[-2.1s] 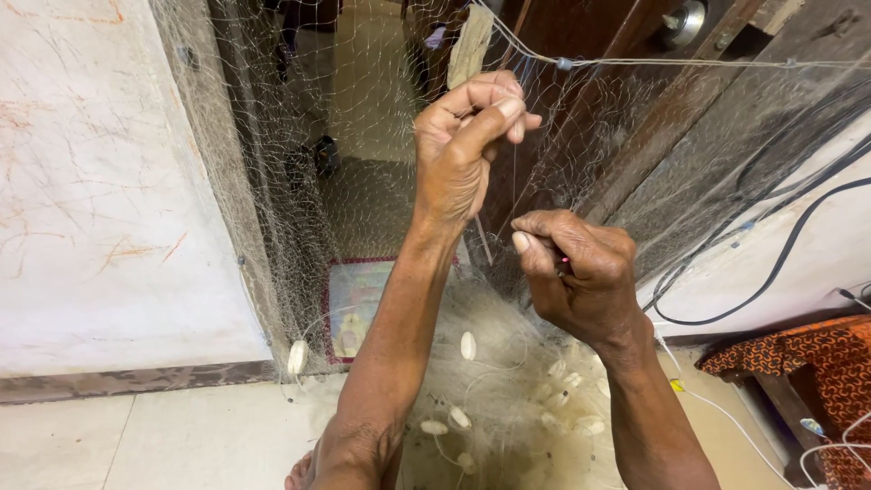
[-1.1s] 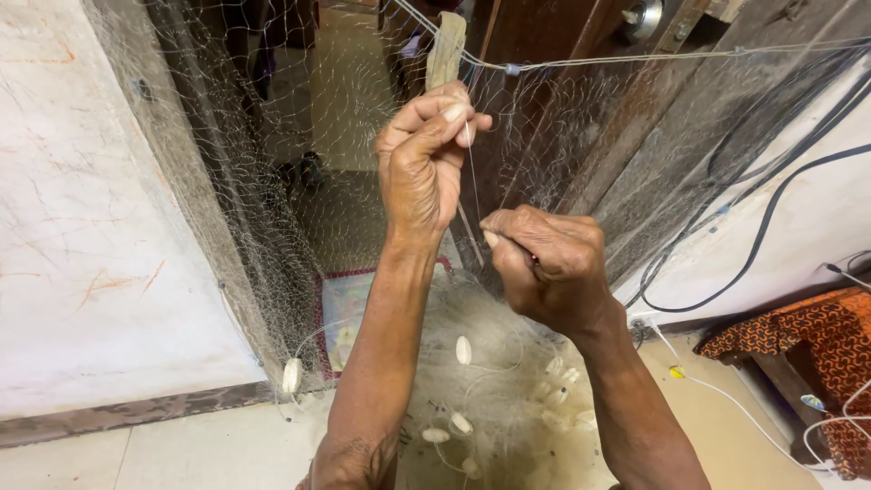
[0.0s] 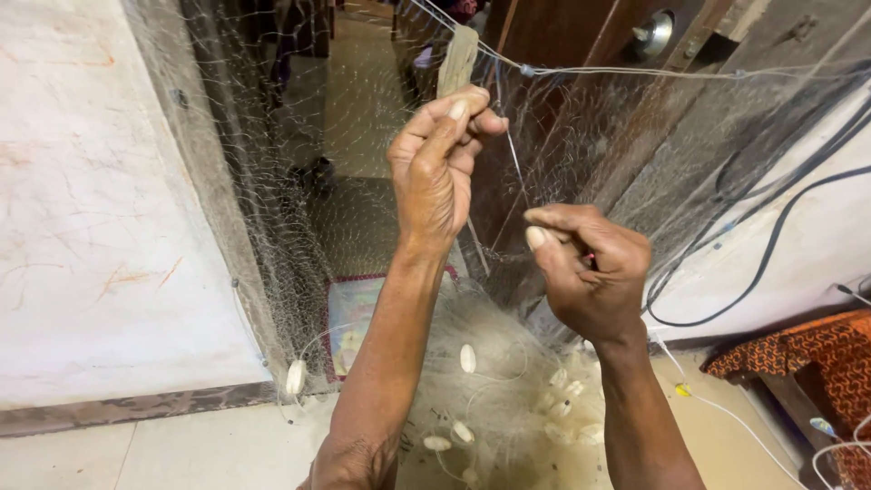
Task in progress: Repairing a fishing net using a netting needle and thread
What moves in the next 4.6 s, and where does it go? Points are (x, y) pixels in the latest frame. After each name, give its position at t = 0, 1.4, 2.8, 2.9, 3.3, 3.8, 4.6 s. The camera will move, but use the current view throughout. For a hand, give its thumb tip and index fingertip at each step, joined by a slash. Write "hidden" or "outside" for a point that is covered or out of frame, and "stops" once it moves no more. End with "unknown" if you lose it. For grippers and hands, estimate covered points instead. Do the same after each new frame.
pink netting needle: (589, 259) (559, 280) (528, 315) (527, 319) (510, 331) (504, 317) (532, 188)
nylon fishing net with white floats: (441, 229) (424, 231) (412, 231) stops
left hand: (463, 115)/(474, 96) (467, 124)/(477, 121) (455, 121)/(451, 86) (453, 121)/(449, 86) (462, 127)/(451, 81) (484, 128)/(504, 124) (521, 174)/(542, 180)
right hand: (536, 237)/(532, 217) (511, 257)/(517, 224) (573, 273)/(531, 272) (578, 278)/(533, 280) (551, 289)/(508, 295) (543, 274)/(497, 282) (600, 139)/(568, 91)

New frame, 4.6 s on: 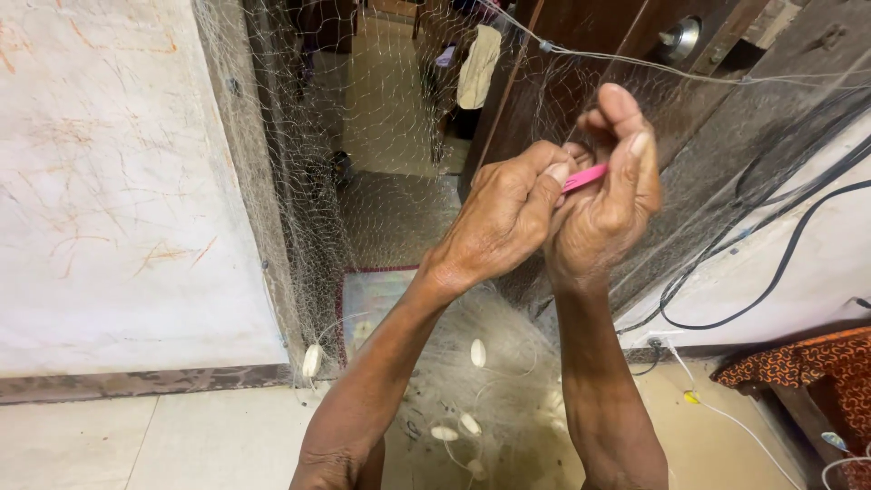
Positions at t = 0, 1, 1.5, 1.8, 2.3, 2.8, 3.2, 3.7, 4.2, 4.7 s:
pink netting needle: (569, 184) hidden hidden (478, 193) (475, 205) (506, 233) (533, 241) (538, 243) (551, 165) (540, 154)
small dark-handled knife: hidden outside (455, 488) (491, 465) (598, 397) (587, 110) (579, 86) (591, 69) (607, 77) (591, 90)
left hand: (558, 170)/(578, 177) (452, 218)/(454, 237) (462, 195)/(465, 212) (491, 178)/(500, 190) (526, 183)/(531, 204) (567, 224)/(560, 240) (591, 228)/(586, 237) (596, 228)/(586, 241) (544, 134)/(564, 126) (562, 95)/(566, 80)
right hand: (644, 138)/(613, 89) outside outside unknown

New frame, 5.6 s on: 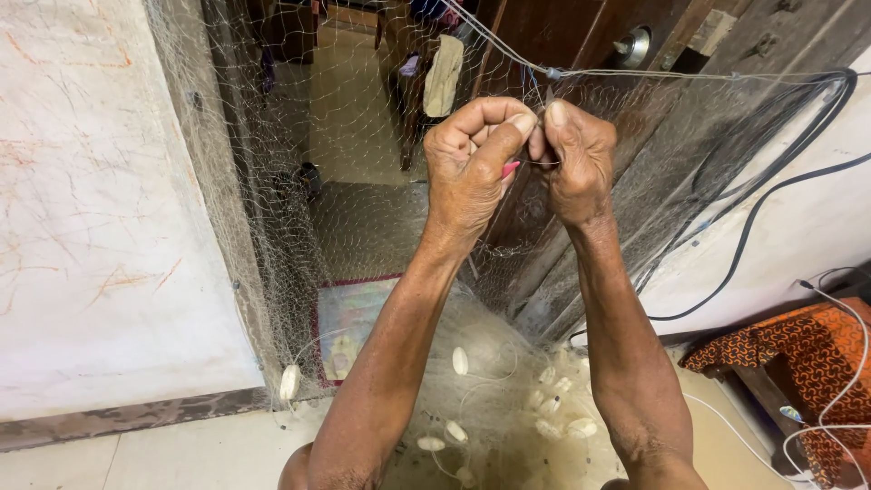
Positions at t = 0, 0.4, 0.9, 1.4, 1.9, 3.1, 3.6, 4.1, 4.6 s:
pink netting needle: (505, 170) (507, 172) (509, 174) (510, 178) (507, 182) (500, 184) (468, 201) (448, 186) (423, 232)
small dark-handled knife: (548, 112) (545, 118) (552, 119) (545, 124) (540, 127) (562, 164) (448, 435) hidden hidden
left hand: (526, 117)/(531, 114) (530, 118)/(533, 115) (530, 121)/(534, 115) (533, 127)/(539, 125) (529, 134)/(535, 132) (520, 138)/(525, 133) (474, 169)/(484, 167) (446, 139)/(488, 175) (420, 149)/(482, 173)
right hand: (555, 106)/(532, 151) (555, 109)/(536, 158) (560, 108)/(540, 158) (553, 113)/(534, 160) (546, 115)/(531, 165) (561, 136)/(560, 187) (452, 456)/(450, 466) unknown

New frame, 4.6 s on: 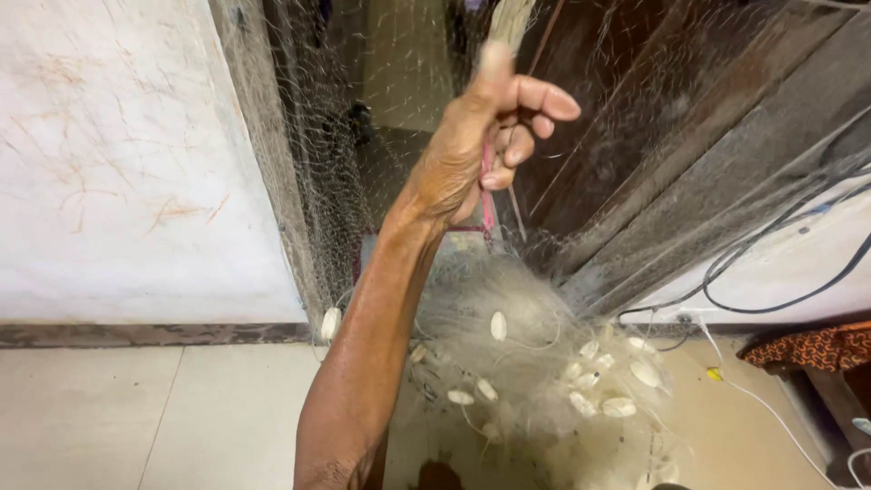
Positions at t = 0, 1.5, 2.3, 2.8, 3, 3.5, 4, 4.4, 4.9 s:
pink netting needle: (487, 177) (728, 152) (656, 146) (608, 159) (597, 161) (587, 165) (595, 172) (594, 166) (668, 135)
left hand: (498, 70)/(568, 110) (639, 227)/(638, 223) (477, 89)/(494, 106) (484, 93)/(489, 108) (519, 142)/(527, 144) (548, 171)/(554, 181) (556, 162)/(560, 172) (553, 154)/(555, 165) (517, 156)/(525, 163)
right hand: (393, 481)/(400, 489) (696, 169)/(687, 171) (662, 153)/(640, 144) (615, 179)/(607, 150) (599, 181)/(602, 161) (591, 179)/(590, 171) (593, 167)/(614, 190) (586, 165)/(605, 186) (667, 140)/(649, 156)

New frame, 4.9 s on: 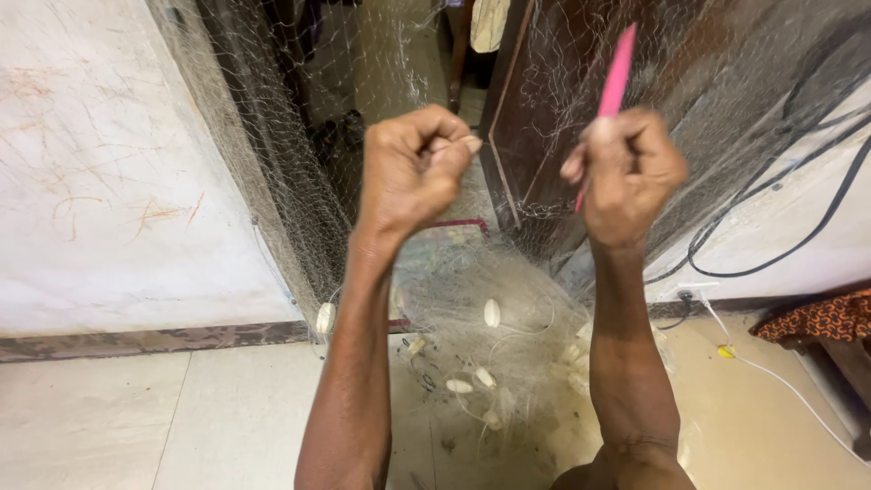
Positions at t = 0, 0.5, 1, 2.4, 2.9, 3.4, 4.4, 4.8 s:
pink netting needle: (607, 116) (766, 110) (824, 141) hidden hidden hidden (541, 66) (558, 77)
nylon fishing net with white floats: (463, 182) (463, 182) (463, 182) (463, 182) (449, 176) (449, 167) (442, 144) (440, 142)
left hand: (462, 147)/(469, 153) (420, 172)/(416, 171) (384, 160)/(383, 158) (352, 197)/(352, 198) (496, 29)/outside (458, 7)/outside (444, 22)/(455, 38) (410, 7)/(423, 16)
right hand: (606, 121)/(594, 139) (835, 110)/(827, 95) outside unknown

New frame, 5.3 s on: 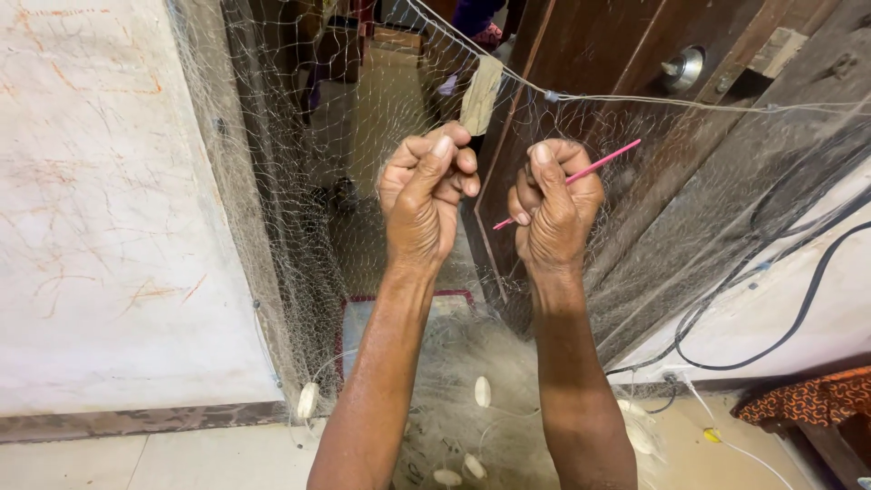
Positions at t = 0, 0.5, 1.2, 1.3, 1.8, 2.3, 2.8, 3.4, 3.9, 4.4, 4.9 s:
pink netting needle: (568, 182) (556, 170) (548, 150) (546, 144) (555, 187) (553, 188) (551, 192) (547, 188) stops
left hand: (441, 141)/(444, 151) (456, 150)/(450, 162) (462, 153)/(455, 162) (462, 158)/(452, 164) (454, 148)/(446, 157) (446, 149)/(440, 159) (430, 140)/(430, 137) (460, 143)/(470, 141) (467, 152)/(480, 150) (443, 143)/(457, 135) (454, 150)/(467, 139)
right hand: (542, 152)/(537, 152) (535, 140)/(532, 130) (511, 132)/(506, 101) (511, 124)/(504, 98) (531, 159)/(525, 154) (526, 164)/(522, 160) (522, 167)/(522, 166) (519, 165)/(517, 163) (521, 156)/(521, 154) (517, 157)/(516, 155) (519, 154)/(514, 149)

